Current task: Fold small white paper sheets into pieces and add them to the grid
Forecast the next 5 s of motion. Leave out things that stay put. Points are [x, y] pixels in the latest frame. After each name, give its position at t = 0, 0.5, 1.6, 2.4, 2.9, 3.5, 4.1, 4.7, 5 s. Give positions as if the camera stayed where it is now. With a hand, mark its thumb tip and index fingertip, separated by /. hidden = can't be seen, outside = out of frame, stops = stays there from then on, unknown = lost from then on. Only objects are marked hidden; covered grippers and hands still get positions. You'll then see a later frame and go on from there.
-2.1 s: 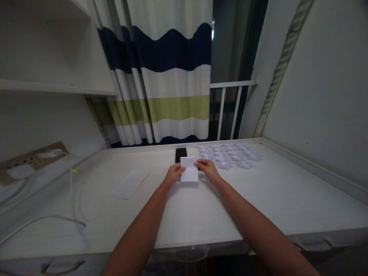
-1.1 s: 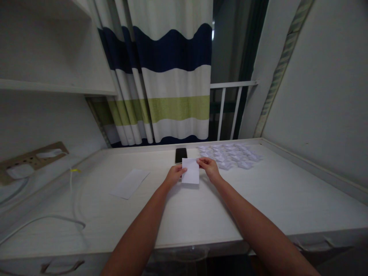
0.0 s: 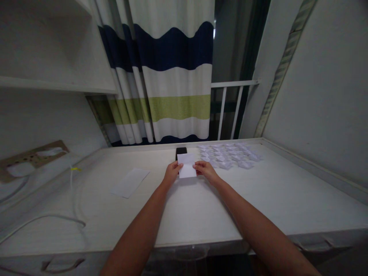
small folded white paper: [187, 166] [190, 167] [187, 165] [189, 169] [190, 168] [190, 171] stops
left hand: [185, 164]/[185, 163] [187, 165]/[188, 164] [186, 166]/[185, 159] [188, 165]/[188, 164] [189, 165]/[188, 164] [190, 166]/[187, 167] [189, 165]/[188, 166] [189, 166]/[189, 169] [191, 167]/[188, 173]

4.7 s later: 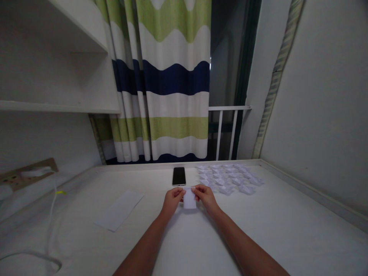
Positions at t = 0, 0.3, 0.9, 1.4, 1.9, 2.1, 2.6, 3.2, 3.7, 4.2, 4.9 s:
left hand: [187, 192]/[186, 194] [189, 193]/[186, 199] [190, 194]/[188, 201] [191, 194]/[190, 201] [191, 197]/[189, 201] [191, 197]/[190, 200] [189, 196]/[189, 201] [189, 195]/[186, 193] [191, 198]/[185, 194] [182, 194]/[182, 187] [184, 192]/[185, 191]

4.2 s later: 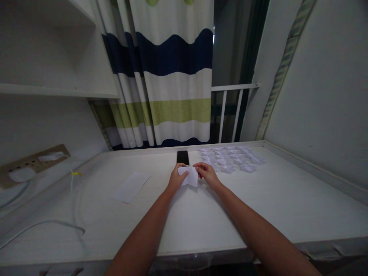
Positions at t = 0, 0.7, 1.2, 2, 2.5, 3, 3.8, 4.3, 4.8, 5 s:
right hand: [195, 168]/[193, 168] [192, 173]/[190, 173] [192, 173]/[191, 173] [192, 173]/[190, 172] [192, 173]/[188, 169] [194, 175]/[186, 172] [191, 176]/[186, 171] [191, 173]/[190, 172] stops

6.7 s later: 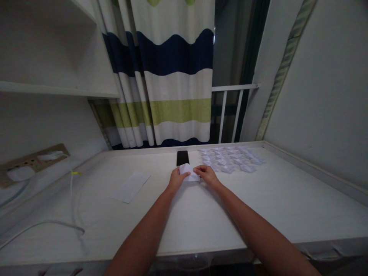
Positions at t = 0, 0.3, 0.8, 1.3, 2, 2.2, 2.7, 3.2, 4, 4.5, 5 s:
small folded white paper: [190, 173] [190, 173] [189, 172] [194, 178] [195, 178] [195, 179] [195, 180] [194, 179] [192, 183] stops
left hand: [191, 173]/[188, 168] [190, 173]/[187, 168] [188, 170]/[185, 166] [193, 176]/[191, 170] [193, 174]/[194, 167] [192, 173]/[194, 167] [191, 176]/[196, 169] [194, 173]/[193, 166] [194, 180]/[192, 178] [194, 182]/[193, 180] [195, 182]/[192, 176]

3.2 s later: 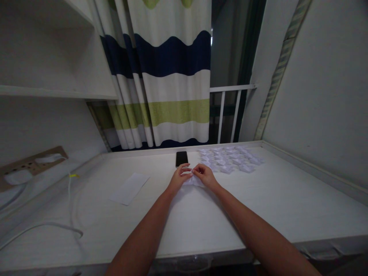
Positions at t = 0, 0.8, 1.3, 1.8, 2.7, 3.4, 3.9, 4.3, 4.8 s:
small folded white paper: [193, 180] [191, 184] [193, 185] [193, 186] [195, 182] [195, 178] [194, 184] [195, 183] [188, 173]
left hand: [193, 174]/[192, 167] [193, 181]/[191, 179] [193, 183]/[192, 181] [194, 183]/[191, 177] [193, 176]/[192, 183] [191, 172]/[194, 178] [194, 176]/[191, 184] [195, 178]/[192, 183] [188, 171]/[185, 165]
right hand: [192, 171]/[194, 173] [191, 173]/[191, 175] [190, 174]/[190, 177] [190, 174]/[191, 178] [193, 171]/[194, 174] [196, 167]/[198, 171] [192, 173]/[194, 176] [192, 172]/[195, 175] [193, 171]/[192, 165]

